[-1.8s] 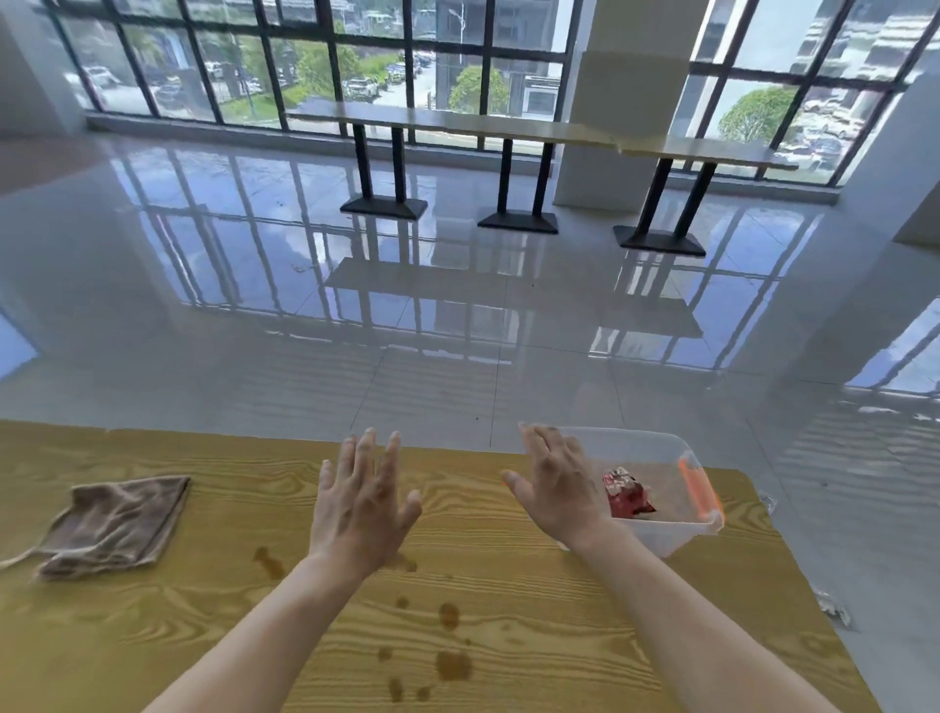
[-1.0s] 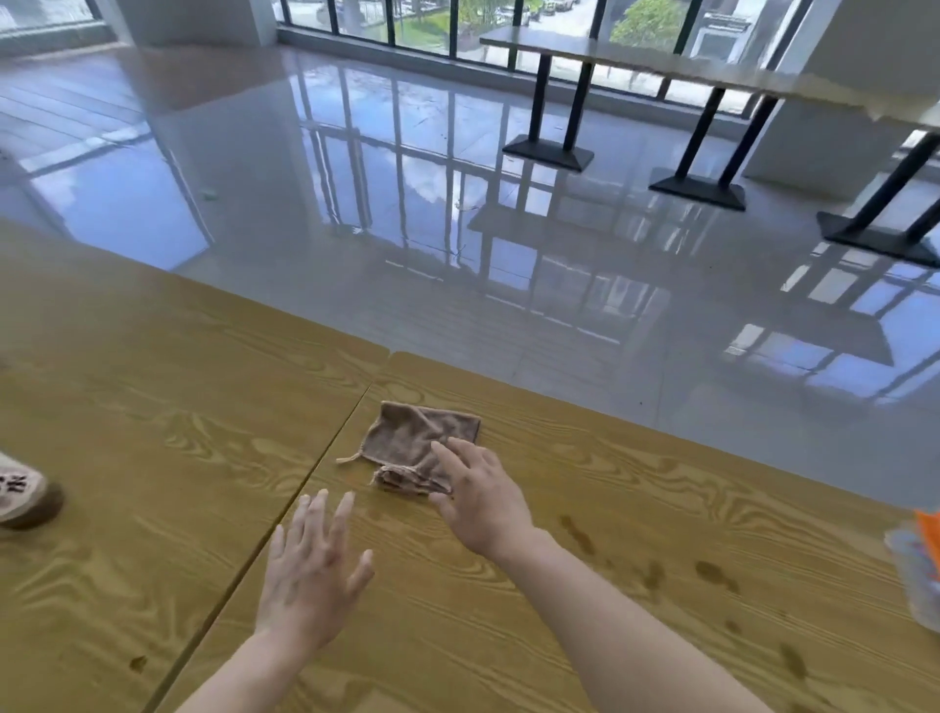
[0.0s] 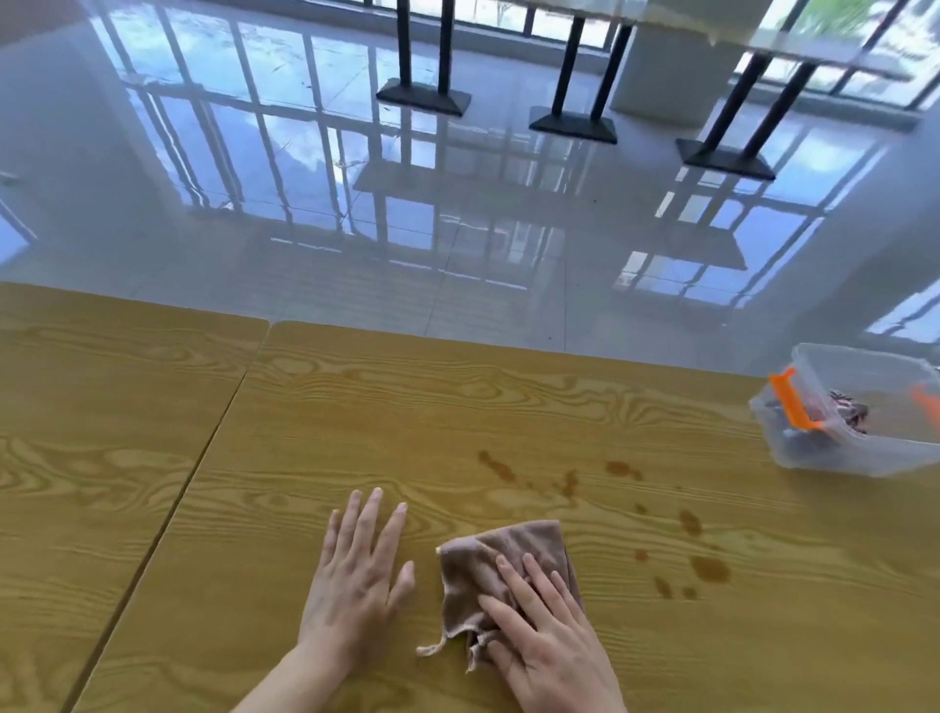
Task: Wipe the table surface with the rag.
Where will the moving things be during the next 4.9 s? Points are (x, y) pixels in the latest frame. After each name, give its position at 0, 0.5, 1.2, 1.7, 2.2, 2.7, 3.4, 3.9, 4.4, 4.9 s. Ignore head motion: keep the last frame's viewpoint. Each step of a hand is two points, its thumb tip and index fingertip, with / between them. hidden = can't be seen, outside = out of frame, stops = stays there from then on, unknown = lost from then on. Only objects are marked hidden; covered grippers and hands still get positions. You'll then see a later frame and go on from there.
brown cloth rag: (508, 585) (738, 691) (763, 672) (756, 647) (751, 622) (726, 583) (713, 649) (706, 631) (680, 611) (694, 596)
left hand: (409, 566)/(401, 511) (574, 605)/(547, 535) (588, 604)/(543, 554) (583, 612)/(549, 542) (586, 612)/(560, 532) (584, 610)/(558, 532) (584, 610)/(558, 531) (585, 609)/(560, 531) (587, 609)/(563, 532) (569, 605)/(547, 525)
right hand: (484, 652)/(478, 606) (701, 674)/(727, 616) (727, 664)/(731, 603) (727, 634)/(735, 577) (722, 604)/(740, 552) (683, 557)/(715, 518) (675, 672)/(678, 606) (673, 669)/(663, 605) (641, 637)/(636, 578) (655, 614)/(653, 559)

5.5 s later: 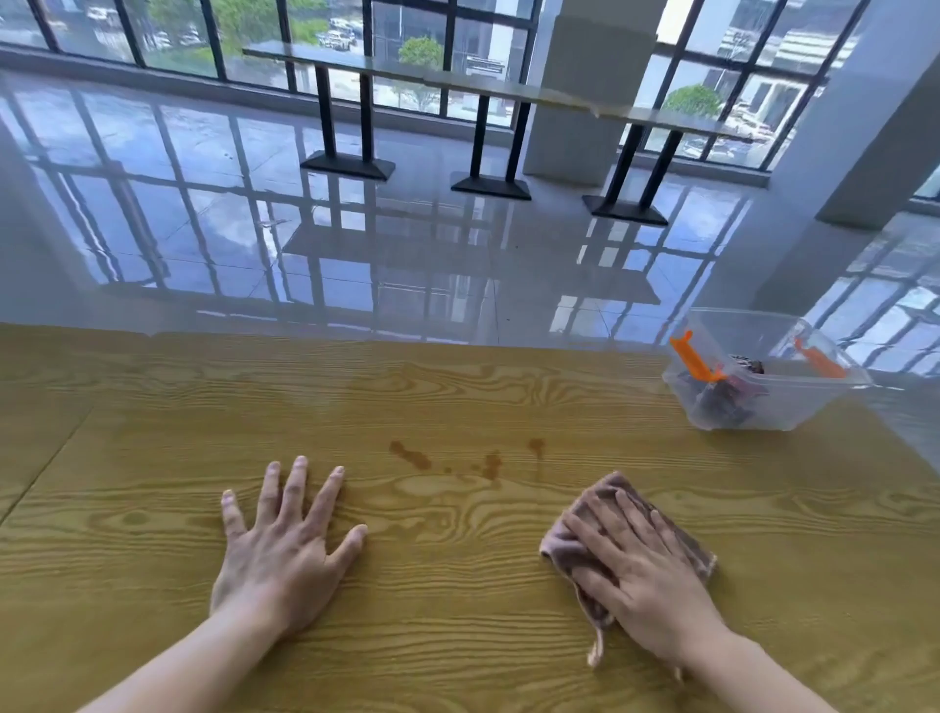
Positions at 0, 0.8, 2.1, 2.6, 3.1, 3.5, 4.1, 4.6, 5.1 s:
brown cloth rag: (624, 548) (535, 471) (509, 472) (501, 463) (594, 522) (459, 597) (349, 553) (329, 527) (482, 549)
left hand: (358, 525)/(330, 461) (359, 525)/(333, 461) (360, 523)/(334, 461) (347, 515)/(333, 463) (336, 514)/(328, 474) (265, 527)/(270, 503) (185, 553)/(190, 500) (205, 559)/(209, 501) (225, 562)/(216, 506)
right hand: (580, 566)/(571, 510) (484, 469)/(490, 429) (457, 469)/(461, 429) (442, 453)/(457, 415) (537, 510)/(558, 462) (414, 676)/(385, 611) (282, 614)/(267, 558) (252, 574)/(247, 522) (421, 569)/(422, 513)

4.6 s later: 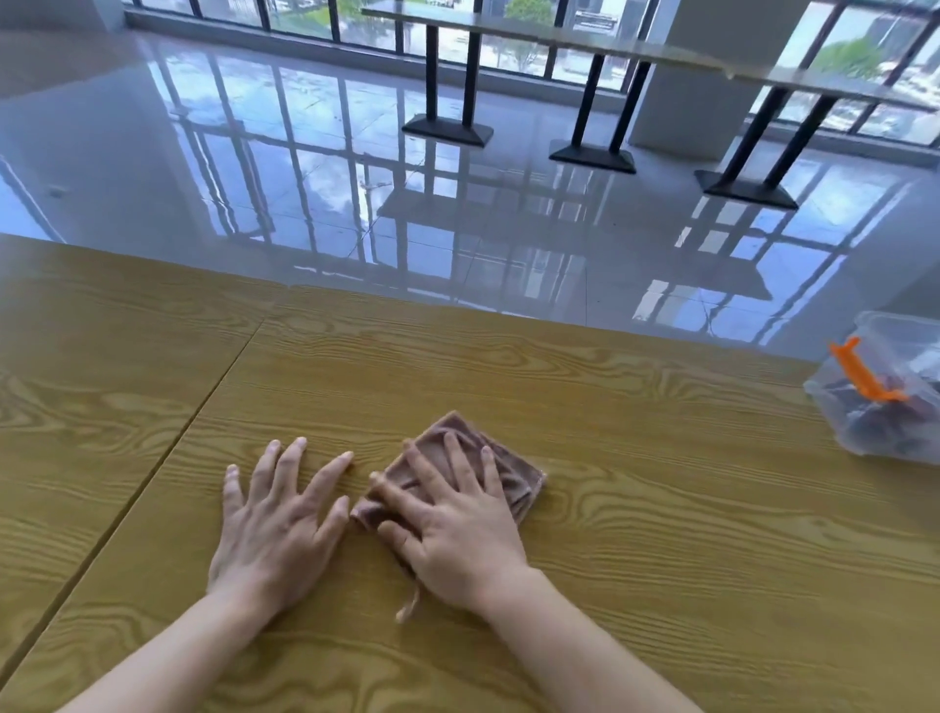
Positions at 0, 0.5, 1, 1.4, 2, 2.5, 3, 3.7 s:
brown cloth rag: (451, 490) (605, 540) (484, 354) (432, 470) (393, 479) (348, 410) (320, 362) (340, 349)
left hand: (342, 498)/(343, 445) (360, 504)/(350, 451) (342, 488)/(334, 439) (337, 483)/(329, 435) (393, 505)/(376, 429) (341, 435)/(322, 372) (311, 384)/(298, 329) (357, 356)/(346, 311)
right hand: (383, 520)/(378, 471) (540, 548)/(541, 492) (434, 357)/(436, 330) (367, 497)/(360, 450) (386, 493)/(392, 426) (337, 421)/(339, 366) (308, 371)/(317, 325) (348, 347)/(354, 313)

